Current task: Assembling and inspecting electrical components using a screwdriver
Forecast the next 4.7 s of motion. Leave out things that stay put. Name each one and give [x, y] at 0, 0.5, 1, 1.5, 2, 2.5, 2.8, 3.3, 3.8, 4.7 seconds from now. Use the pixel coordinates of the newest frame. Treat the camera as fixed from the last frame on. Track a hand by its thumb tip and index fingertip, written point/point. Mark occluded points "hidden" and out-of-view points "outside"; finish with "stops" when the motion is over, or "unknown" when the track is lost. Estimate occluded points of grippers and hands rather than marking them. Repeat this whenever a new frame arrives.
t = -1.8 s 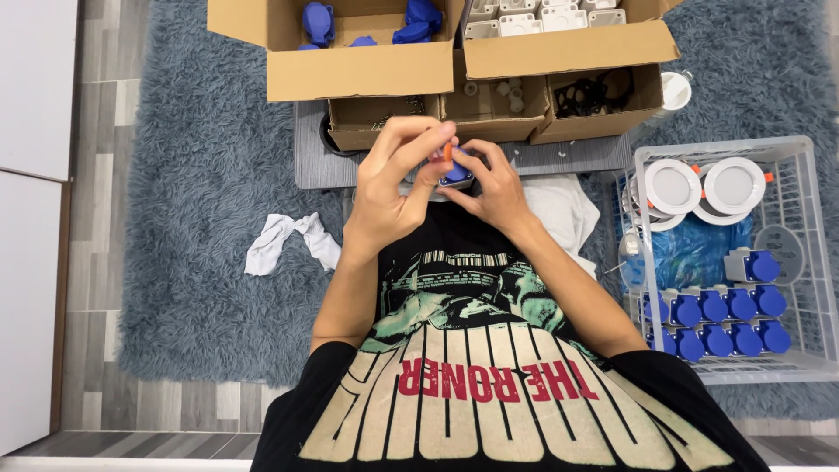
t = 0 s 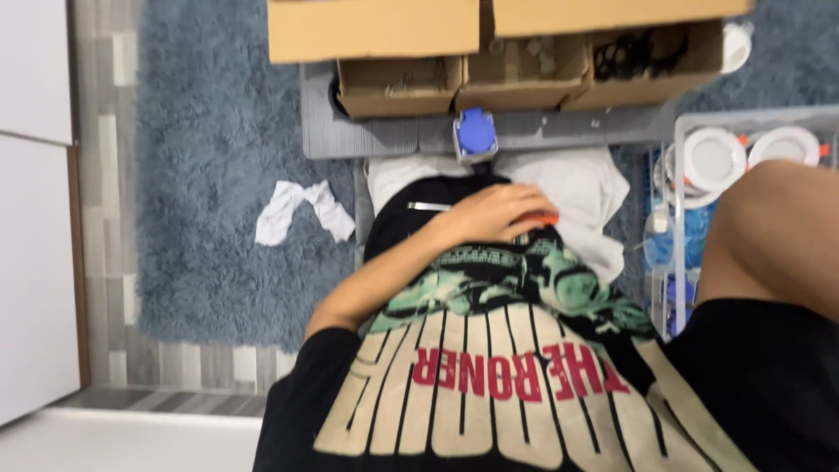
orange-handled screwdriver: [539, 219] [534, 219] [509, 178] [492, 216] [492, 216] [492, 216] [492, 216] hidden hidden hidden
assembled blue and white socket: [475, 135] [475, 135] [475, 135] [475, 135] [463, 137] [473, 153] [472, 152] [473, 161] [468, 169] [470, 169]
left hand: [541, 224]/[550, 212] [543, 223]/[553, 211] [508, 184]/[515, 163] [472, 165]/[446, 111] [466, 161]/[447, 119] [464, 173]/[463, 135] [463, 186]/[449, 121] [454, 185]/[451, 135] [450, 176]/[455, 132] [456, 174]/[464, 141]

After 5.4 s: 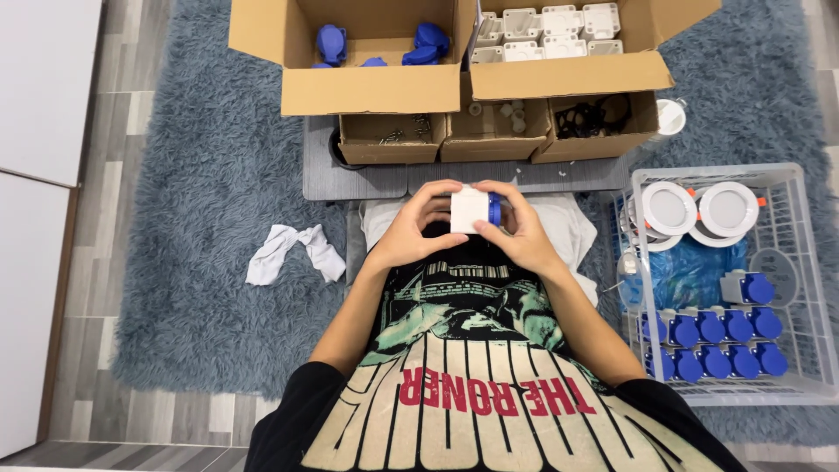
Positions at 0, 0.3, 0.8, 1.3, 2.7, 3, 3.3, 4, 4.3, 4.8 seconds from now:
assembled blue and white socket: [475, 211] [472, 217] [461, 217] [470, 213] [467, 215] stops
left hand: [466, 241]/[461, 189] [459, 228]/[461, 187] [458, 242]/[460, 195] [463, 238]/[460, 181] [462, 241]/[459, 187] [450, 220]/[460, 191] [451, 224]/[459, 195] [463, 243]/[460, 192] [452, 222]/[455, 186] [462, 242]/[457, 194]
right hand: [477, 225]/[480, 187] [467, 241]/[477, 192] [474, 235]/[481, 183] [468, 230]/[477, 191] [466, 237]/[478, 189] [460, 243]/[466, 206] [459, 240]/[467, 199] [463, 232]/[475, 191] [461, 239]/[473, 199] [475, 230]/[484, 179]

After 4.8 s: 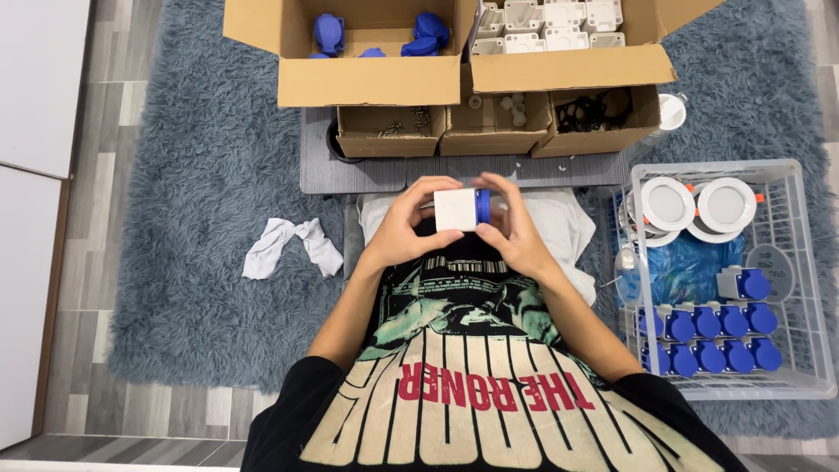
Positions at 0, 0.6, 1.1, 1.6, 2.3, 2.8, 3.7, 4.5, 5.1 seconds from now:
assembled blue and white socket: [461, 210] [468, 213] [463, 217] [544, 217] [739, 286] [708, 286] [718, 289] stops
blue socket cover: [372, 52] [372, 52] [372, 52] [372, 52] [372, 52] [372, 52] [372, 52] [379, 8] [448, 161]
left hand: [461, 237]/[457, 188] [464, 243]/[463, 190] [447, 209]/[454, 184] [465, 243]/[469, 213] [520, 394]/[543, 398] [494, 264]/[513, 249] [375, 49]/[350, 28] [379, 14]/outside [444, 189]/[431, 169]
right hand: [474, 225]/[484, 174] [466, 243]/[480, 184] [464, 247]/[467, 199] [538, 239]/[549, 205] [730, 286]/[751, 269] [696, 277]/[717, 268] [604, 157]/[607, 149] [569, 121]/[568, 130] [552, 109]/[586, 121]

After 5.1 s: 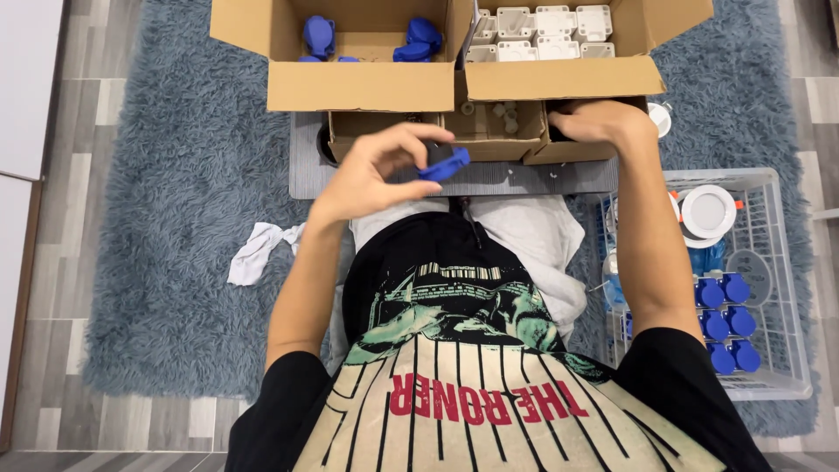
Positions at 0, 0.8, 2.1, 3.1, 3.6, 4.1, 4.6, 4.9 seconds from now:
blue socket cover: [443, 161] [443, 180] [447, 179] stops
black rubber gasket: hidden [564, 126] [568, 120] [465, 191] [459, 191] [457, 187] [453, 183] [453, 176]
left hand: [438, 189]/[424, 169] [442, 203]/[449, 191] [448, 199]/[456, 186] [458, 198]/[464, 187] [441, 191]/[445, 186] [443, 197]/[448, 196] [440, 193]/[442, 193] [438, 181]/[442, 184]
right hand: [542, 110]/[574, 123] [568, 123]/[559, 112] [579, 117]/[577, 102] [487, 188]/[483, 182] [481, 189]/[480, 184] [472, 192]/[472, 189] [471, 190]/[469, 188] [468, 180]/[466, 179]

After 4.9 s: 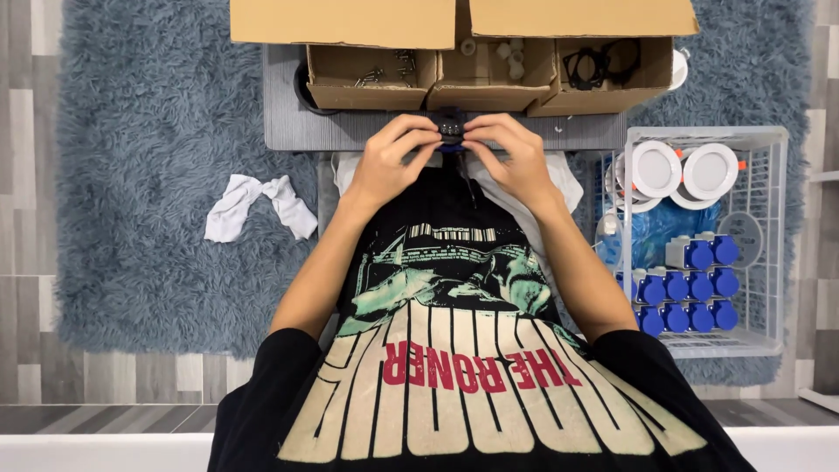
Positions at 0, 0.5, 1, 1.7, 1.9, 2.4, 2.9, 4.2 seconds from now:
blue socket cover: [450, 132] [449, 128] [449, 131] [449, 131] [450, 130] [448, 129] [447, 127] [412, 145]
black rubber gasket: [450, 134] [449, 130] [449, 131] [449, 130] [449, 130] [448, 129] [448, 128] [414, 146]
left hand: [433, 138]/[437, 142] [432, 138]/[435, 139] [434, 138]/[437, 141] [435, 148]/[433, 147] [447, 153]/[435, 126] [448, 151]/[432, 107] [448, 153]/[432, 111] [422, 170]/[410, 123]
right hand: [467, 138]/[465, 137] [466, 137]/[465, 136] [464, 136]/[462, 135] [463, 141]/[463, 139] [462, 142]/[461, 140] [461, 144]/[462, 139] [463, 147]/[463, 142] outside

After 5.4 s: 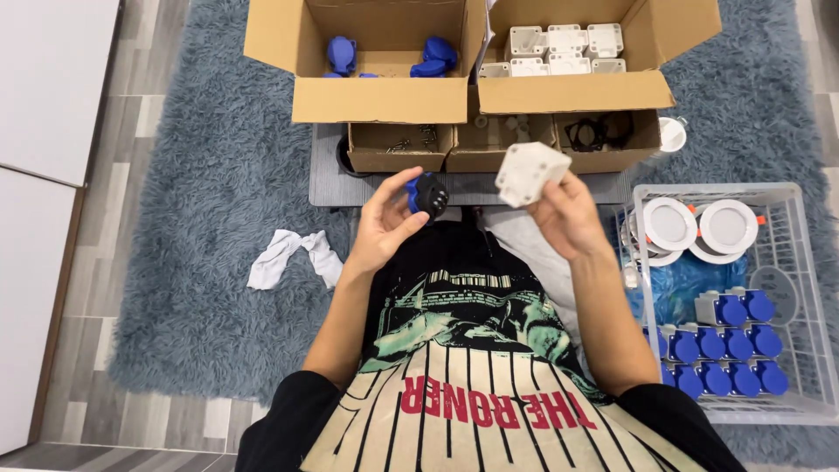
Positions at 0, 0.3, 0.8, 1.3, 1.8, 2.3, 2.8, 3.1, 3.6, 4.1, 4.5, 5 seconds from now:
blue socket cover: [426, 195] [421, 196] [460, 228] [462, 228] [458, 219] [442, 211] [427, 211] stops
white socket housing: [531, 173] [476, 206] [480, 224] [480, 224] [476, 215] [439, 192] [442, 195] stops
left hand: [428, 216]/[419, 170] [432, 225]/[411, 169] [466, 248]/[466, 223] [467, 249]/[467, 226] [467, 238]/[464, 215] [457, 218]/[441, 175] [448, 218]/[438, 182] [443, 216]/[434, 185] stops
right hand: [544, 180]/[536, 161] [470, 235]/[489, 185] [467, 252]/[467, 205] [466, 246]/[468, 203] [464, 233]/[464, 193] [444, 221]/[446, 187] [479, 139]/[502, 141] [472, 136]/[494, 144] [474, 131]/[493, 143] [472, 130]/[503, 143] [467, 133]/[496, 147] [494, 140]/[488, 134]

